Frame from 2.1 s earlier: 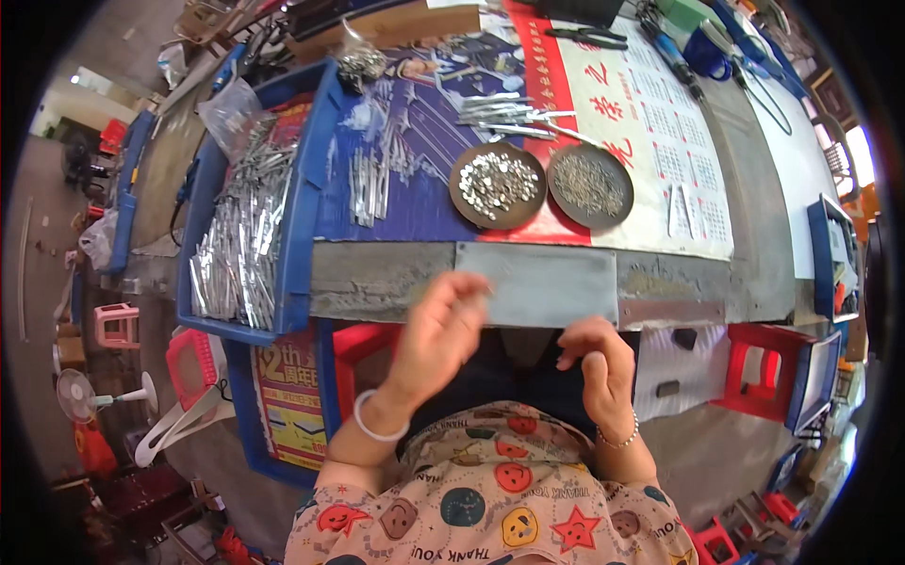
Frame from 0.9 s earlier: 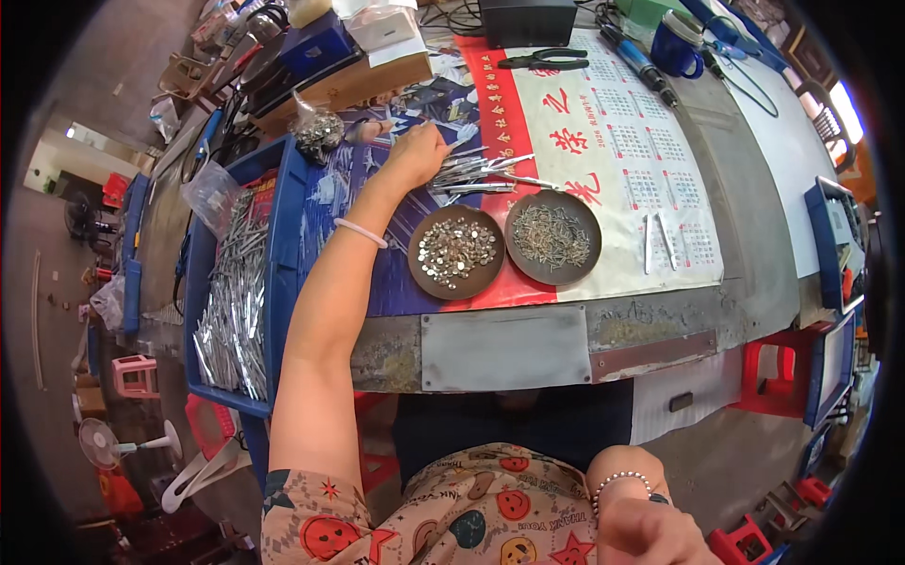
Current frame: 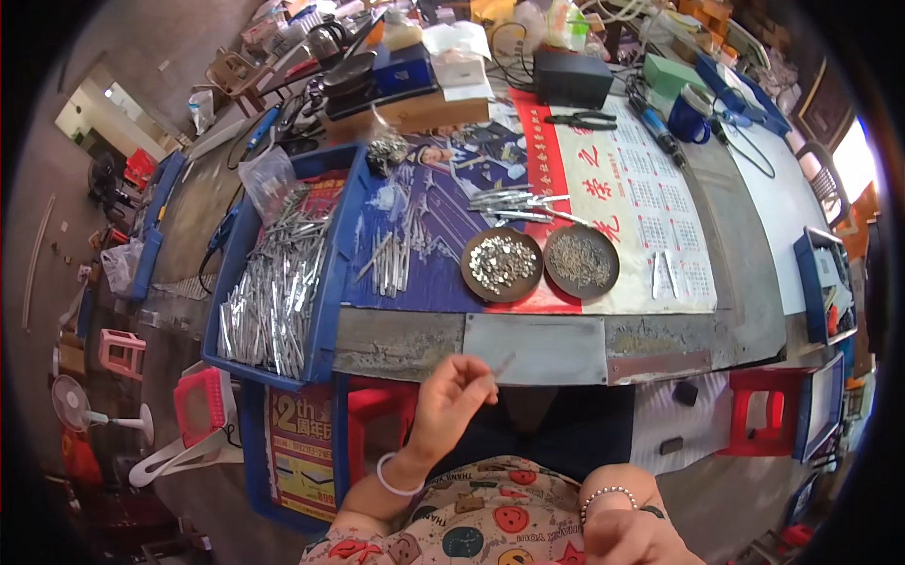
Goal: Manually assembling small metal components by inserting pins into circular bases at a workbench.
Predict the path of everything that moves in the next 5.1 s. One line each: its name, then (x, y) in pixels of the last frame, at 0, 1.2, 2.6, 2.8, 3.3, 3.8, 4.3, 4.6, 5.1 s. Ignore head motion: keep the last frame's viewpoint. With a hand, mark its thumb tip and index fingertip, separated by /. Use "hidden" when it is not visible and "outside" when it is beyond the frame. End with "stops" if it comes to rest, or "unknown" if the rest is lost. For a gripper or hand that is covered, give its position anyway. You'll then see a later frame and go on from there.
thin silver metal strip: (499, 369) (494, 428) (505, 435) (506, 437) (516, 422) (525, 407) (500, 409) (486, 417) (466, 406)
left hand: (491, 377)/(489, 368) (483, 432)/(492, 425) (504, 435)/(514, 431) (495, 437)/(509, 434) (521, 432)/(529, 429) (526, 406)/(538, 391) (502, 406)/(511, 386) (486, 412)/(497, 399) (466, 399)/(480, 391)

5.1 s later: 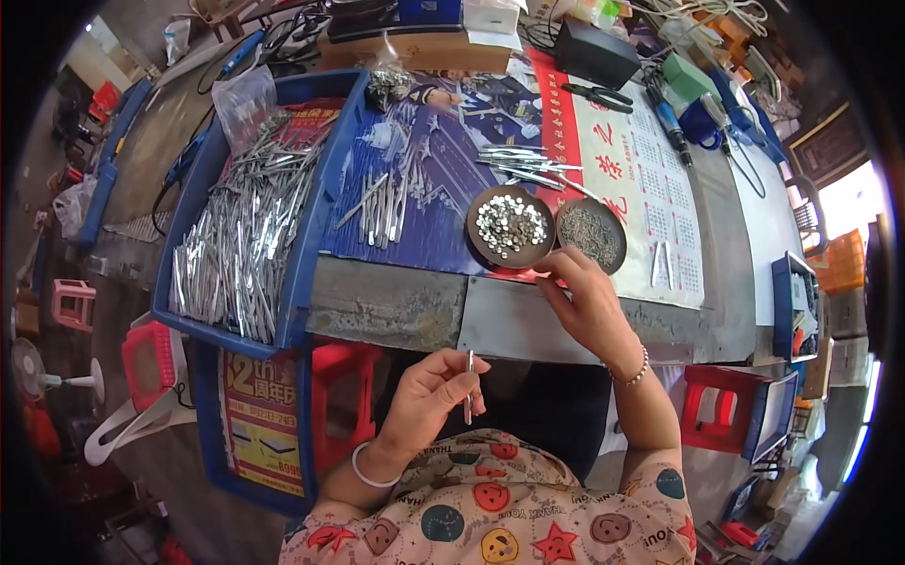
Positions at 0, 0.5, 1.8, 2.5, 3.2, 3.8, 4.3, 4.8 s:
thin silver metal strip: (468, 386) (472, 388) (498, 399) (518, 416) (524, 408) (511, 404) (513, 401) (520, 407)
left hand: (470, 379)/(482, 369) (475, 379)/(486, 371) (503, 386)/(515, 380) (526, 403)/(539, 401) (530, 393)/(537, 400) (513, 375)/(522, 389) (503, 378)/(517, 392) (522, 394)/(516, 400)
right hand: (547, 280)/(544, 271) (519, 277)/(511, 260) (583, 237)/(584, 236) (605, 223)/(607, 220) (605, 244)/(606, 241) (560, 358)/(565, 351) (538, 374)/(544, 370) (538, 379)/(542, 374)

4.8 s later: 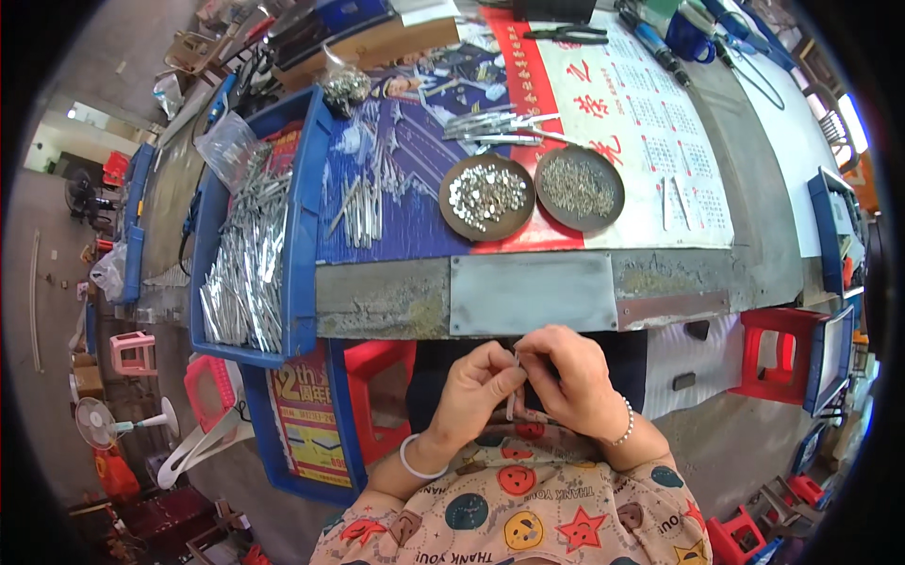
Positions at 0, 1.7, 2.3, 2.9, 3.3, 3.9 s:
thin silver metal strip: (513, 384) (552, 420) (548, 401) (650, 432) (644, 416) (529, 360)
left hand: (517, 370)/(514, 376) (557, 414)/(554, 421) (548, 404)/(562, 390) (646, 436)/(661, 421) (639, 414)/(652, 402) (528, 366)/(536, 354)
right hand: (530, 353)/(529, 347) (564, 411)/(552, 390) (555, 357)/(529, 354) (388, 476)/(393, 462) (398, 473)/(405, 460) (592, 356)/(602, 339)

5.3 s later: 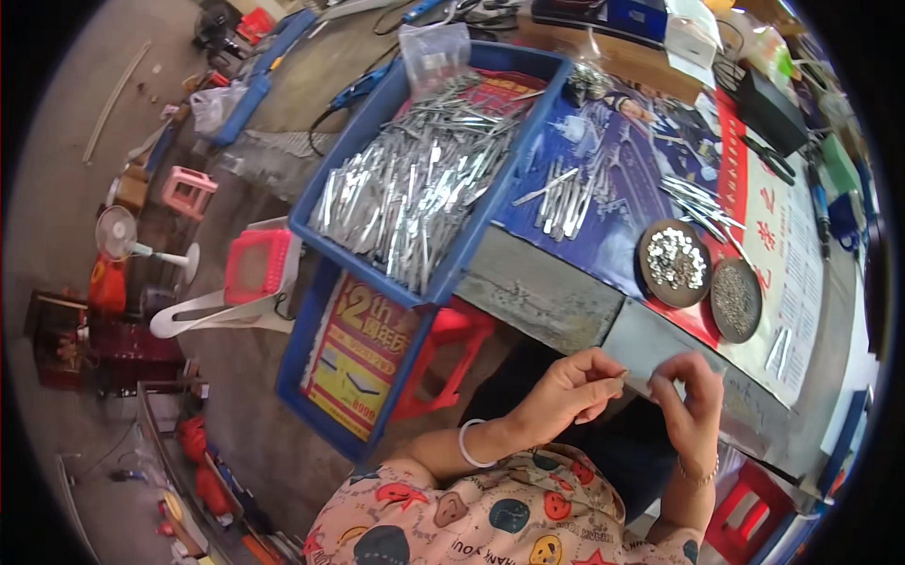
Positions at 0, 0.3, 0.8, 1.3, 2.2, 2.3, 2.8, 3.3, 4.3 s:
thin silver metal strip: (617, 380) (608, 376) (618, 403) (625, 405) (626, 417) (629, 419) (641, 412) (647, 427) (631, 426)
left hand: (613, 381)/(619, 373) (587, 382)/(592, 378) (609, 406)/(615, 398) (618, 408)/(625, 400) (613, 429)/(633, 412) (614, 430)/(633, 416) (628, 422)/(643, 405) (630, 437)/(649, 421) (621, 438)/(631, 419)
right hand: (661, 376)/(665, 369) (554, 485)/(552, 480) outside (669, 522)/(681, 509) (625, 425)/(638, 424) (626, 427)/(640, 425) (640, 413)/(649, 407) (635, 423)/(638, 427) (619, 433)/(640, 424)

